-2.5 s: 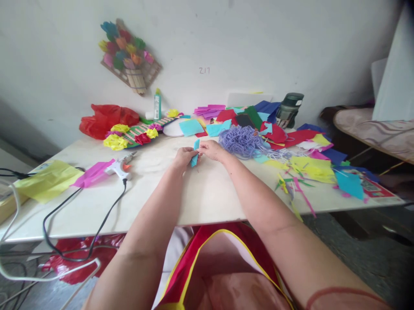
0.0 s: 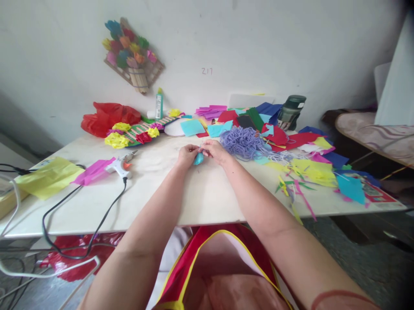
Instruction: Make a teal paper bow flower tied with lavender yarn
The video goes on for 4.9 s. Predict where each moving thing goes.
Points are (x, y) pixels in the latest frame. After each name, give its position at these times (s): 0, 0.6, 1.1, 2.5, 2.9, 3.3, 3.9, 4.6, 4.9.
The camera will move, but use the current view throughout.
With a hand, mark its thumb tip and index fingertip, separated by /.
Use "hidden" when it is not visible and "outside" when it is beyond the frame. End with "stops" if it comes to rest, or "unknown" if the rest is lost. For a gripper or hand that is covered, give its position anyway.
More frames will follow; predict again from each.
lavender yarn strand: (202, 151) (203, 151) (200, 151) (203, 149) (208, 144) (207, 145) (207, 149) (200, 148) (199, 146)
right hand: (200, 146)/(202, 148) (204, 148)/(202, 148) (202, 149)/(202, 148) (202, 146)/(204, 149) (214, 135)/(214, 139) (215, 142)/(213, 142) (212, 136)/(213, 145) (199, 150)/(198, 151) (198, 149)/(197, 151)

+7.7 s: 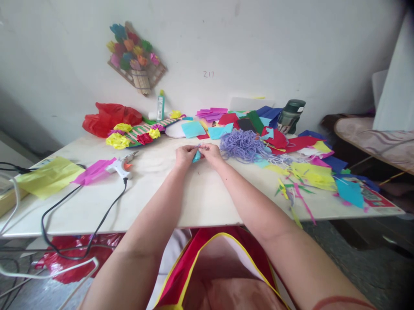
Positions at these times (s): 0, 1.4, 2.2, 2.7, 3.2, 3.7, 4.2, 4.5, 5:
pleated teal paper: (197, 157) (195, 160) (195, 165) (196, 166) (198, 166) (200, 165) (207, 160) stops
right hand: (198, 149)/(198, 148) (197, 152)/(198, 152) (196, 153)/(197, 153) (195, 155)/(196, 158) (195, 153)/(198, 157) (198, 150)/(200, 155) (202, 150)/(206, 153) stops

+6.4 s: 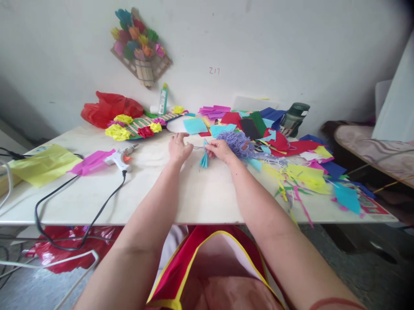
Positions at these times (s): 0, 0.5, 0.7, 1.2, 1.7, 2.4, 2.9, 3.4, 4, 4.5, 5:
pleated teal paper: (204, 159) (201, 160) (201, 160) (200, 161) (200, 161) (201, 160) (203, 160) (204, 159) (197, 159) stops
left hand: (189, 146)/(191, 138) (201, 152)/(202, 149) (202, 151)/(201, 151) (202, 152)/(201, 155) (201, 153)/(200, 156) (203, 152)/(198, 155) stops
right hand: (203, 146)/(208, 152) (200, 148)/(203, 152) (199, 149)/(202, 152) (198, 147)/(201, 150) (199, 146)/(202, 148) (204, 153)/(203, 144) (203, 152)/(198, 153) (204, 154)/(198, 153) (205, 154)/(202, 154) (203, 154)/(202, 154) (200, 154)/(198, 149)

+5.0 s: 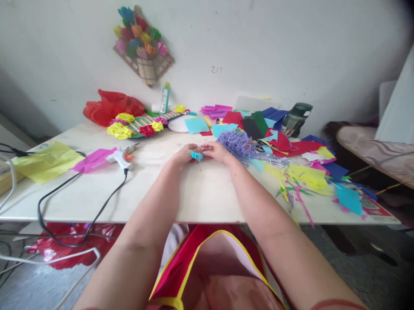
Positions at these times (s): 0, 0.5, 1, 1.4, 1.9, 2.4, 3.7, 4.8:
pleated teal paper: (197, 156) (197, 156) (197, 155) (196, 155) (195, 154) (201, 159) (202, 157) (205, 164)
left hand: (206, 148)/(200, 154) (206, 149)/(200, 153) (205, 148)/(199, 152) (205, 148)/(200, 153) (203, 150)/(199, 152) (201, 148)/(198, 152) (204, 151)/(196, 154) (202, 157)/(199, 157)
right hand: (202, 154)/(199, 148) (202, 154)/(198, 148) (203, 153)/(198, 147) (201, 153)/(200, 147) (200, 150)/(199, 149) (199, 147)/(202, 148) stops

